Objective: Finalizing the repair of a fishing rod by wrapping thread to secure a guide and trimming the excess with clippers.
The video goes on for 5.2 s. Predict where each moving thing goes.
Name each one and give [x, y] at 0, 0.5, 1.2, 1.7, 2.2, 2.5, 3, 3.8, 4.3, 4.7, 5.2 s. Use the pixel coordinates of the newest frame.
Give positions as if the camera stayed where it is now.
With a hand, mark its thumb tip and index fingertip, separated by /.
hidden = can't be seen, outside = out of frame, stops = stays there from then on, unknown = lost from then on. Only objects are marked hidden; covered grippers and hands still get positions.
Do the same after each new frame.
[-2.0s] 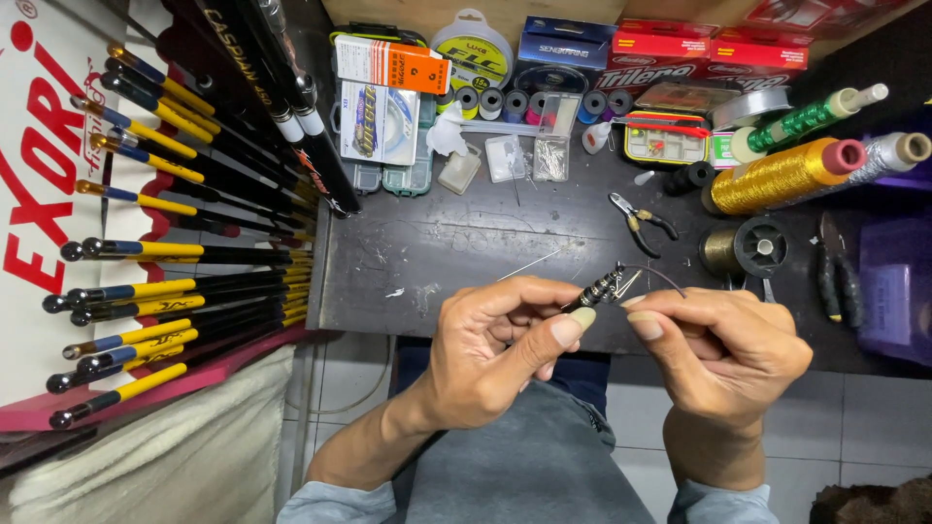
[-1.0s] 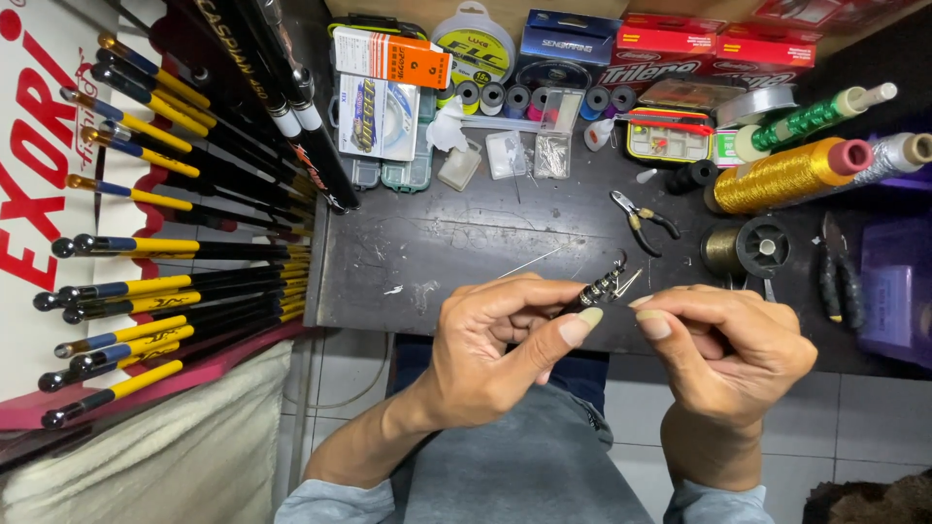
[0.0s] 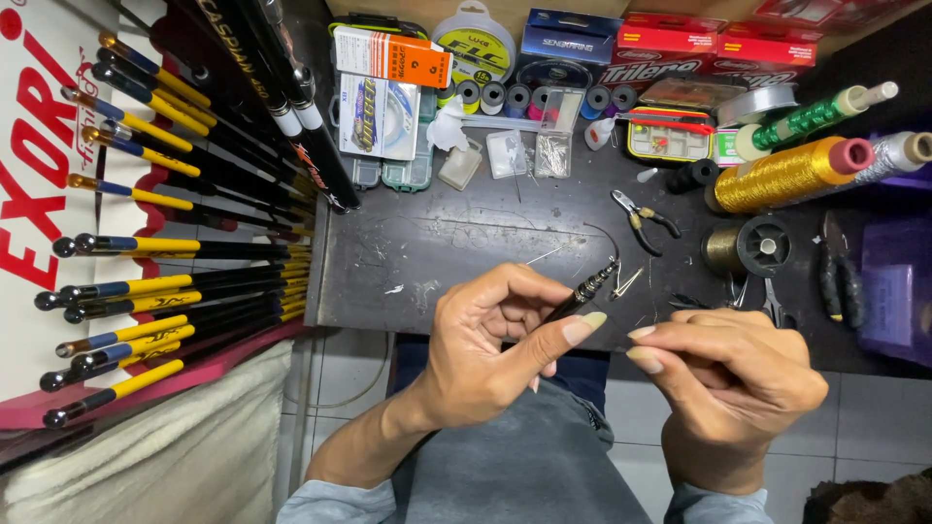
black telescopic fishing rod: [571, 303] [573, 303] [585, 304] [585, 307] [586, 311] [561, 328] [558, 306] [478, 249] [473, 239] stops
left hand: [584, 330]/[568, 305] [582, 332]/[568, 311] [579, 335]/[588, 310] [581, 339]/[583, 309] [576, 338]/[594, 315] [606, 349]/[599, 310] [602, 305]/[599, 298] [514, 249]/[509, 246] [508, 242]/[500, 239] [512, 241]/[507, 239] [514, 242]/[513, 241]
right hand: [626, 345]/[646, 330] [642, 322]/[659, 314] [641, 318]/[655, 313] [644, 316]/[659, 311] [632, 319]/[647, 311] [628, 314]/[641, 305] [616, 302]/[626, 293] [514, 193]/[527, 190] [521, 187]/[527, 193] stops

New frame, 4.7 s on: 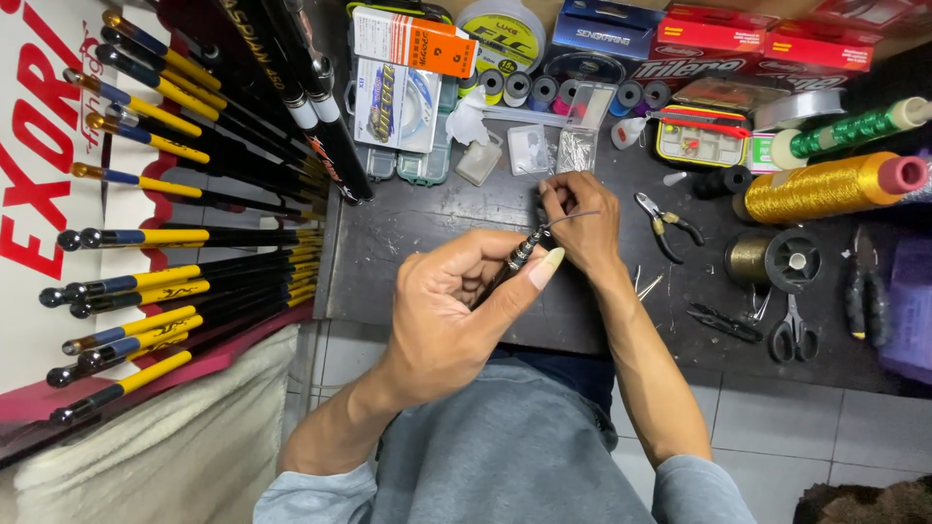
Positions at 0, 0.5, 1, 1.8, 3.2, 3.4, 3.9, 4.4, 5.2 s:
black telescopic fishing rod: [510, 265] [513, 265] [522, 282] [548, 303] [524, 286] [521, 284] [525, 284] [527, 281] [515, 278]
thin metal needle: hidden hidden [577, 193] [592, 322] hidden hidden hidden hidden hidden
left hand: [547, 271]/[541, 266] [550, 272]/[547, 268] [569, 286]/[561, 277] [591, 307]/[581, 293] [566, 291]/[559, 282] [561, 286]/[558, 271] [566, 287]/[566, 277] [567, 284]/[562, 273] [555, 278]/[548, 273]
right hand: [544, 186]/[550, 194] [544, 183]/[551, 192] [598, 209]/[598, 217] [624, 339]/[632, 330] [595, 185]/[594, 190] [563, 190]/[562, 193] [540, 196]/[549, 200] [538, 191]/[548, 198] [537, 194]/[538, 201]

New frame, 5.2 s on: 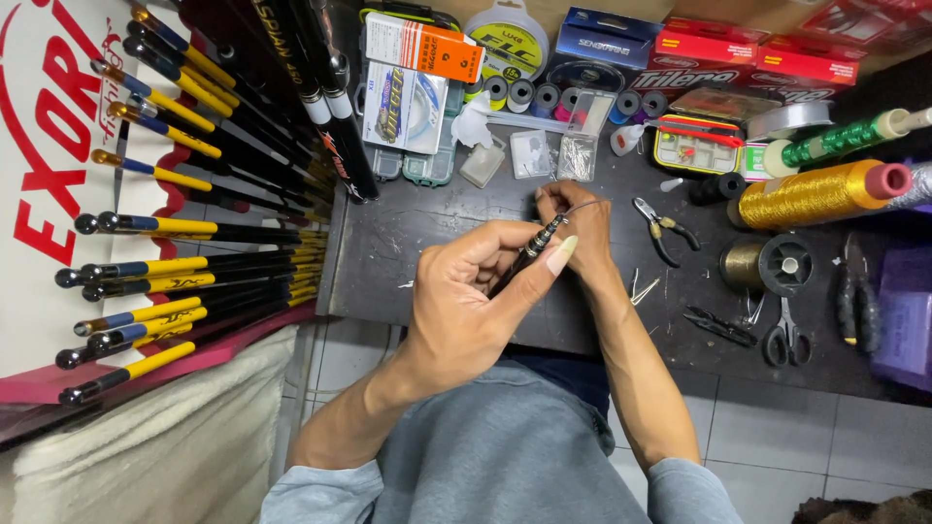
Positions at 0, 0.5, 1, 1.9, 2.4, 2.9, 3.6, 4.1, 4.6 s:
black telescopic fishing rod: [524, 258] [530, 263] [551, 274] [580, 287] [577, 284] [561, 262] [554, 249] [559, 273] [588, 254]
thin metal needle: hidden hidden [563, 189] [625, 304] [620, 293] hidden hidden [555, 203] [555, 203]
left hand: [563, 258]/[556, 254] [569, 263]/[567, 258] [595, 268]/[593, 263] [607, 297]/[578, 228] [605, 292]/[574, 227] [572, 281]/[548, 215] [546, 275]/[552, 226] [554, 252]/[586, 237] [587, 270]/[591, 241]
right hand: [540, 193]/[540, 201] [540, 196]/[542, 201] [575, 201]/[571, 205] [653, 324]/[656, 325] [648, 311]/[651, 316] [591, 200]/[591, 200] [541, 199]/[549, 205] [644, 278]/[664, 279] [643, 290]/[645, 299]

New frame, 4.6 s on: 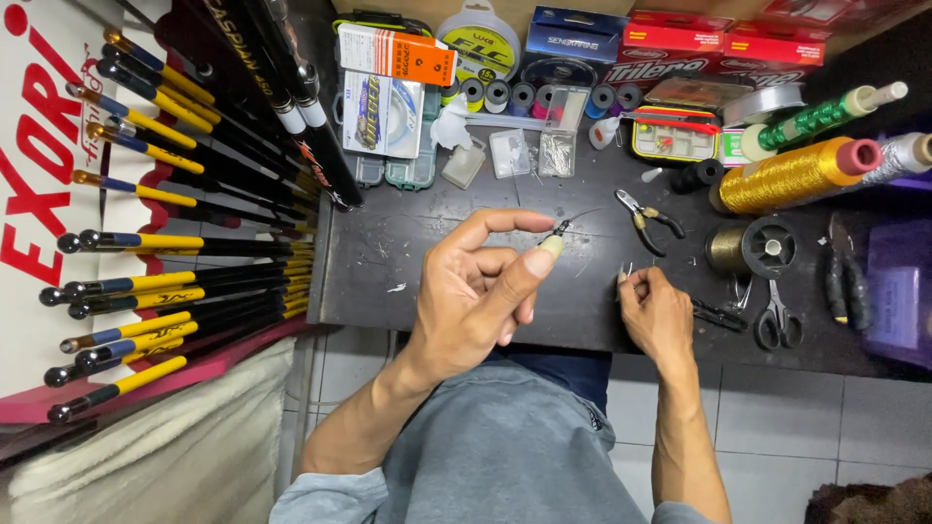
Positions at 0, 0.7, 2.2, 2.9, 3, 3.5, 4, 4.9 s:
black telescopic fishing rod: [548, 242] [533, 276] [542, 290] [542, 292] [541, 291] [539, 290] [537, 288] [523, 249]
metal nail clippers: [628, 277] [652, 285] [615, 308] [609, 316] [607, 316] [597, 315] [661, 305] hidden
left hand: [546, 256]/[552, 229] [581, 294]/[558, 248] [574, 311]/[573, 314] [575, 320]/[556, 330] [575, 320]/[558, 330] [572, 317]/[557, 328] [589, 307]/[592, 305] [572, 265]/[564, 240]
right hand: [627, 280]/[630, 290] [666, 287]/[654, 294] [609, 344]/[680, 320] [601, 347]/[675, 327] [602, 347]/[676, 327] [601, 341]/[669, 324] [671, 337]/[735, 298] [724, 230]/[720, 224]

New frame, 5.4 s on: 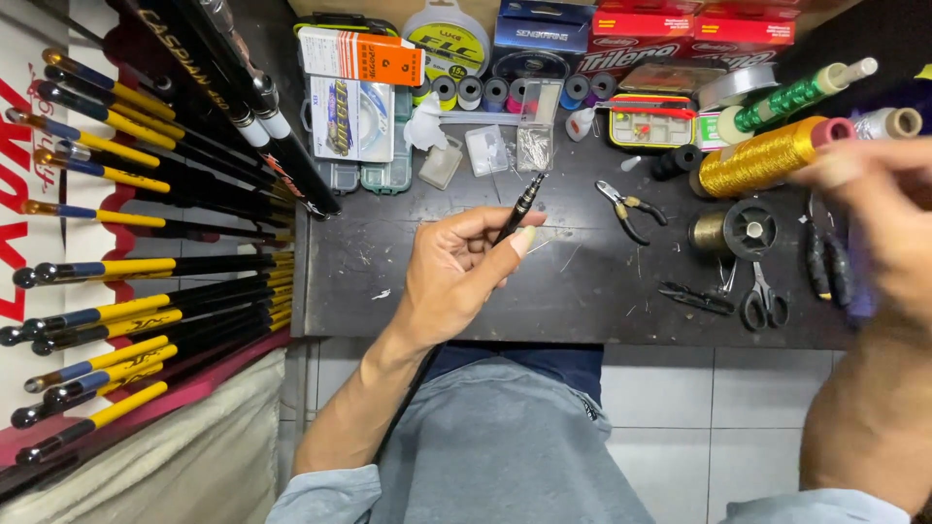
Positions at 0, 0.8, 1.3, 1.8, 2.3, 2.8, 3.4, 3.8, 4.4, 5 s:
black telescopic fishing rod: [513, 221] [539, 259] [557, 268] [550, 276] [547, 274] [547, 272] [506, 254] [506, 260] [504, 271] [506, 273]
metal nail clippers: hidden [644, 272] [637, 302] [631, 300] [628, 297] [631, 296] [583, 266] [588, 275] stops
left hand: [527, 239]/[541, 218] [556, 267]/[558, 234] [570, 285]/[573, 246] [572, 287]/[574, 245] [569, 285]/[571, 245] [566, 283]/[570, 240] [484, 238]/[498, 179] [474, 237]/[491, 178] [473, 247]/[488, 185] [477, 251]/[494, 188]
right hand: [827, 151]/[810, 166] [633, 288]/[642, 265] [609, 331]/[685, 316] [596, 327]/[678, 325] [595, 324]/[673, 320] [599, 318]/[674, 316] [565, 279]/[588, 269] [570, 242]/[565, 216] [545, 229]/[534, 214] [552, 230]/[545, 221]

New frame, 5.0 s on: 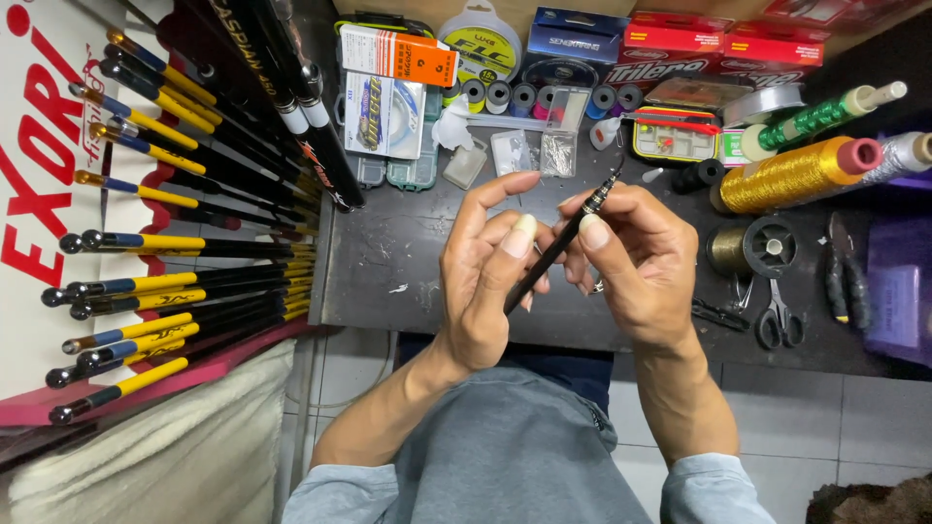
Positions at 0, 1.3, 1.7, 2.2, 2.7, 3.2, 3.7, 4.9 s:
black telescopic fishing rod: [542, 263] [456, 341] [452, 342] [474, 337] [547, 339] [644, 370] [608, 397] [553, 293]
left hand: [520, 236]/[534, 181] [357, 494]/[345, 475] [360, 482]/[365, 480] [377, 448]/[375, 444] [474, 410]/[466, 393] [648, 382]/[633, 380] [796, 384]/[740, 393] [695, 305]/[681, 285]
right hand: [589, 224]/[580, 216] [532, 220]/[543, 192] [530, 218]/[538, 181] [617, 184]/[627, 162] [749, 177]/[787, 132] [876, 284]/[869, 273] outside [873, 334]/[819, 346]

